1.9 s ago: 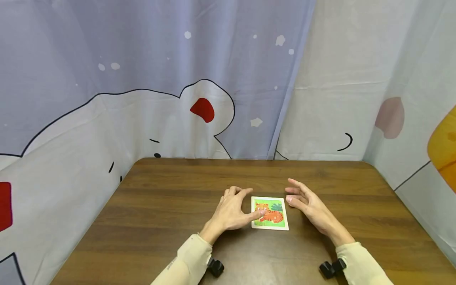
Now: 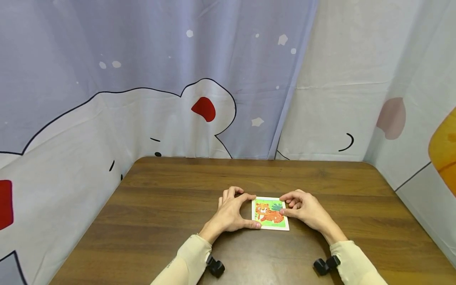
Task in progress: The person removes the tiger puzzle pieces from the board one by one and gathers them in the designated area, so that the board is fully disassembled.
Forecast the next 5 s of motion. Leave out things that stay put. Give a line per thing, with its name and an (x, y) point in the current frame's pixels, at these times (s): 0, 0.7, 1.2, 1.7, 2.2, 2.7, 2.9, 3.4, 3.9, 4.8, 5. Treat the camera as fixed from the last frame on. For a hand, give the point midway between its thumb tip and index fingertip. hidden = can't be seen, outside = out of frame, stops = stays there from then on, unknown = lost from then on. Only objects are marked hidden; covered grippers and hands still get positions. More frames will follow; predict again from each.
green puzzle piece with leaves: (278, 204) (277, 205) (277, 204) (277, 204) (277, 204) (278, 200) (280, 198) (299, 189) (326, 183) (351, 194) (351, 198)
right hand: (277, 205) (278, 205) (277, 204) (277, 203) (277, 202) (278, 199) (280, 197) (299, 189) (325, 184) (351, 193) (351, 197)

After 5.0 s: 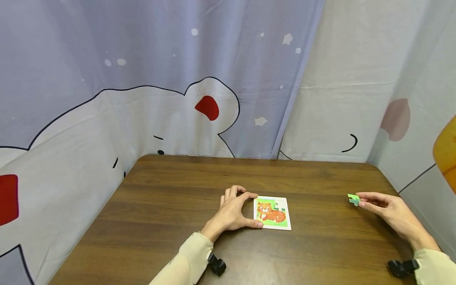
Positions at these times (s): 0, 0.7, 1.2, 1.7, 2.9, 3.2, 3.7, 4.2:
right hand: (354, 198) (352, 203) (352, 203) (352, 201) (358, 173) (350, 170) (333, 172) (308, 180)

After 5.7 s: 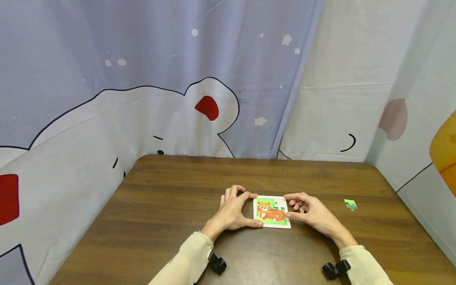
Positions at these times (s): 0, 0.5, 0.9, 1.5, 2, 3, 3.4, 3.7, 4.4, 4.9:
orange and teal puzzle piece: (280, 211) (280, 211) (280, 211) (281, 212) (280, 212) (280, 211) (280, 211) (282, 208) (289, 199) (296, 194)
right hand: (282, 205) (280, 209) (279, 211) (279, 213) (279, 212) (279, 209) (279, 209) (280, 206) (287, 198) (295, 193)

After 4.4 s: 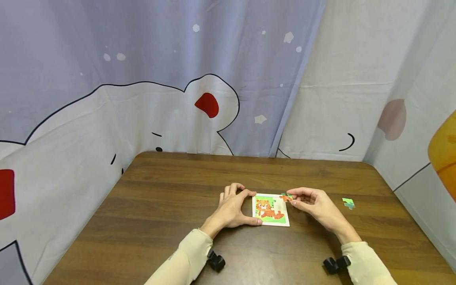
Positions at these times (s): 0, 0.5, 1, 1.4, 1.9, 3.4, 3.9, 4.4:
orange and teal puzzle piece: (288, 197) (295, 193) (316, 186) (333, 185) (349, 189) (353, 215) (352, 217) (352, 219)
right hand: (286, 197) (294, 192) (315, 186) (332, 186) (348, 189) (354, 213) (352, 215) (352, 216)

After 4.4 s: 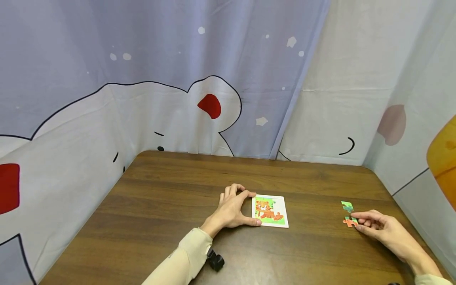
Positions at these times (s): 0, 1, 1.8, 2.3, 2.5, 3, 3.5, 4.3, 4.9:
right hand: (350, 219) (349, 219) (354, 212) (349, 198) (343, 192) (318, 186) (296, 190) (283, 204) (278, 212)

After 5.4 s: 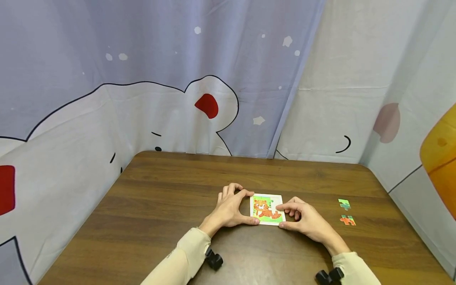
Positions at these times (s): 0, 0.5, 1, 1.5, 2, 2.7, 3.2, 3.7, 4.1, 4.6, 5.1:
orange and light green corner puzzle piece: (276, 217) (277, 217) (277, 217) (280, 216) (279, 215) (280, 215) (281, 212) (297, 205) (333, 201) (360, 208) (358, 229)
right hand: (274, 215) (274, 217) (274, 216) (274, 216) (275, 215) (277, 213) (279, 211) (294, 202) (329, 200) (356, 207) (355, 226)

